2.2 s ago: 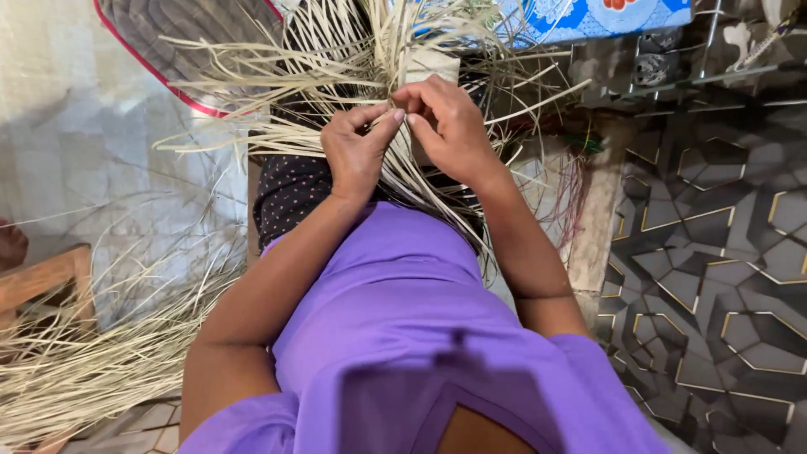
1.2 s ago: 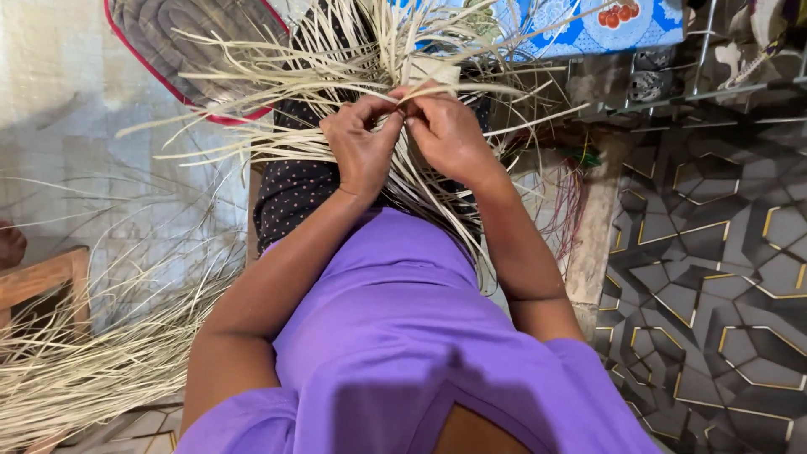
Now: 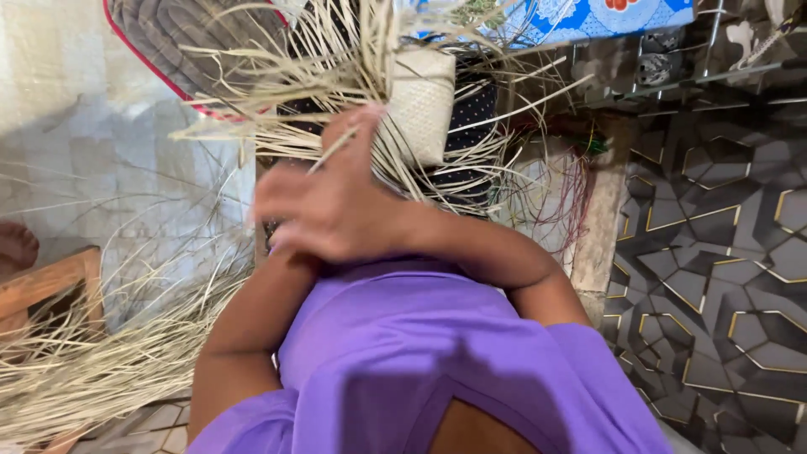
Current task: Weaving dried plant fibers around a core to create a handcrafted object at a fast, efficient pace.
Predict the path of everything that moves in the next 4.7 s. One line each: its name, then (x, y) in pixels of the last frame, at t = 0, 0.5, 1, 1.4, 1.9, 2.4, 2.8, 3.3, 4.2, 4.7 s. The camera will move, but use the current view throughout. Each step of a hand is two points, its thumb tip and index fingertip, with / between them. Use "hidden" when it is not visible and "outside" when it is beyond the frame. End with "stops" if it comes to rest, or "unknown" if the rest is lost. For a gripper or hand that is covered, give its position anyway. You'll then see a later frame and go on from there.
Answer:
partly woven straw basket with loose fiber ends: (409, 103) (415, 112) (422, 127) (409, 124) (405, 117) stops
left hand: (372, 127)/(364, 115) (381, 103)/(374, 110) (398, 155)/(396, 152) (373, 148)/(375, 141) (371, 155)/(375, 154) (365, 156)/(367, 159) (365, 159)/(368, 156) (369, 150)/(371, 150) (371, 140)/(373, 137) (371, 138)/(371, 152)
right hand: (272, 233)/(257, 221) (429, 144)/(426, 162) (430, 164)/(440, 207) (403, 152)/(405, 169) (404, 152)/(405, 169) (367, 133)/(375, 136) (375, 173)/(389, 180) (403, 168)/(397, 169) (367, 123)/(359, 118) (377, 164)/(409, 176)

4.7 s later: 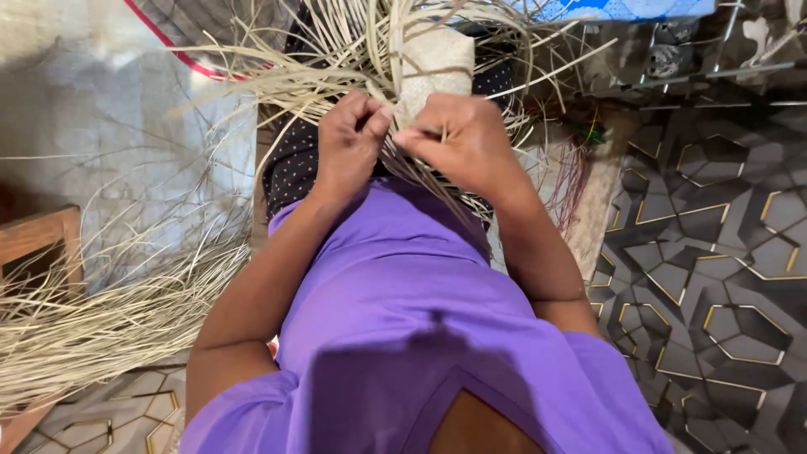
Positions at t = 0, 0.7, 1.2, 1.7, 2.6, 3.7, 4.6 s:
partly woven straw basket with loose fiber ends: (421, 88) (427, 93) (424, 102) (419, 99) (419, 100) (427, 104) (426, 93)
left hand: (387, 111)/(385, 126) (396, 121)/(388, 134) (390, 118)/(388, 125) (388, 122)/(388, 116) (392, 111)/(390, 124) (397, 121)/(402, 119) (386, 113)/(385, 115)
right hand: (396, 139)/(428, 155) (410, 143)/(423, 147) (396, 92)/(404, 90) (404, 117)/(416, 106) unknown

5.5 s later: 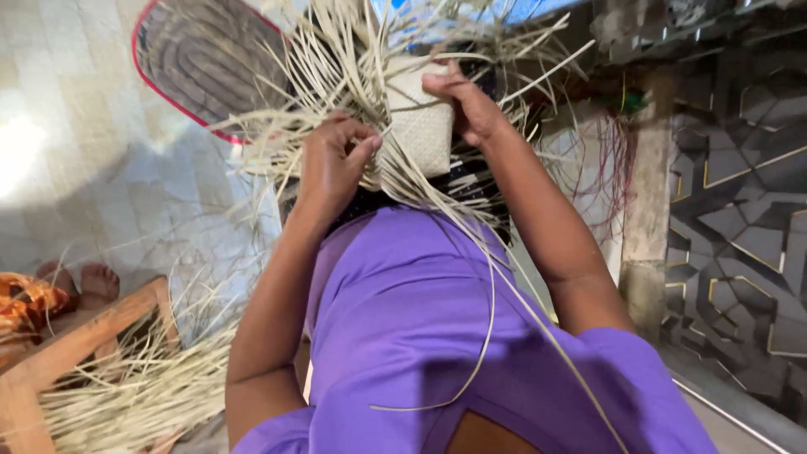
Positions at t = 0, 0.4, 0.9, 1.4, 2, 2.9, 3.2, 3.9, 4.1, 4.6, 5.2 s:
partly woven straw basket with loose fiber ends: (411, 113) (428, 117) (410, 126) (412, 123) (408, 119) (410, 120) (413, 114) (410, 122) (411, 117) (410, 110) (405, 117)
left hand: (375, 146)/(375, 147) (390, 138)/(388, 137) (384, 148)/(383, 151) (381, 162)/(380, 169) (382, 159)/(381, 163) (390, 152)/(390, 154) (390, 155)/(390, 158) (383, 152)/(382, 149) (380, 155)/(379, 152) (385, 147)/(385, 158) (377, 152)/(375, 161)
right hand: (432, 85)/(427, 61) (463, 89)/(472, 51) (445, 98)/(457, 70) (401, 154)/(391, 139) (386, 155)/(386, 157) (416, 175)/(402, 172) (409, 180)/(417, 171) (392, 157)/(391, 153) (402, 148)/(394, 142) (397, 167)/(409, 173) (406, 172)/(409, 178)

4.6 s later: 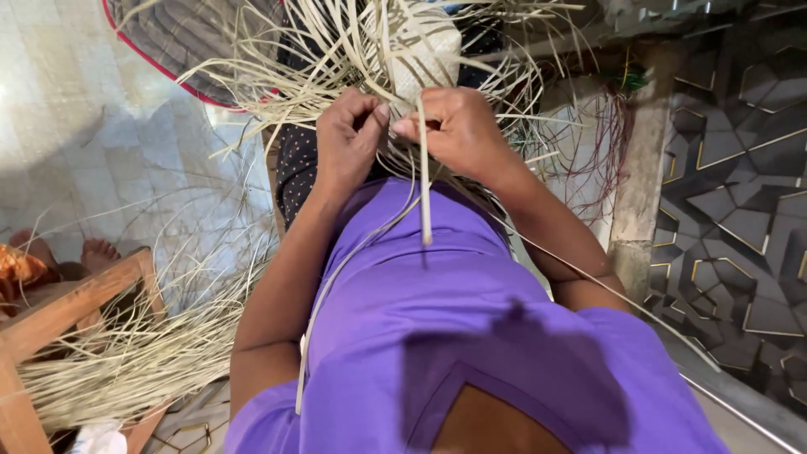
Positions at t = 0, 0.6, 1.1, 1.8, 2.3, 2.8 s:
partly woven straw basket with loose fiber ends: (414, 68) (408, 76) (409, 83) (401, 82) stops
left hand: (386, 109)/(386, 121) (379, 114)/(376, 124) (380, 104)/(378, 114) (371, 106)/(369, 116) (372, 106)/(369, 116) (377, 103)/(374, 112)
right hand: (399, 128)/(411, 136) (408, 134)/(412, 141) (370, 81)/(359, 82) (373, 72)/(378, 76) (409, 146)/(408, 141) (419, 132)/(409, 127)

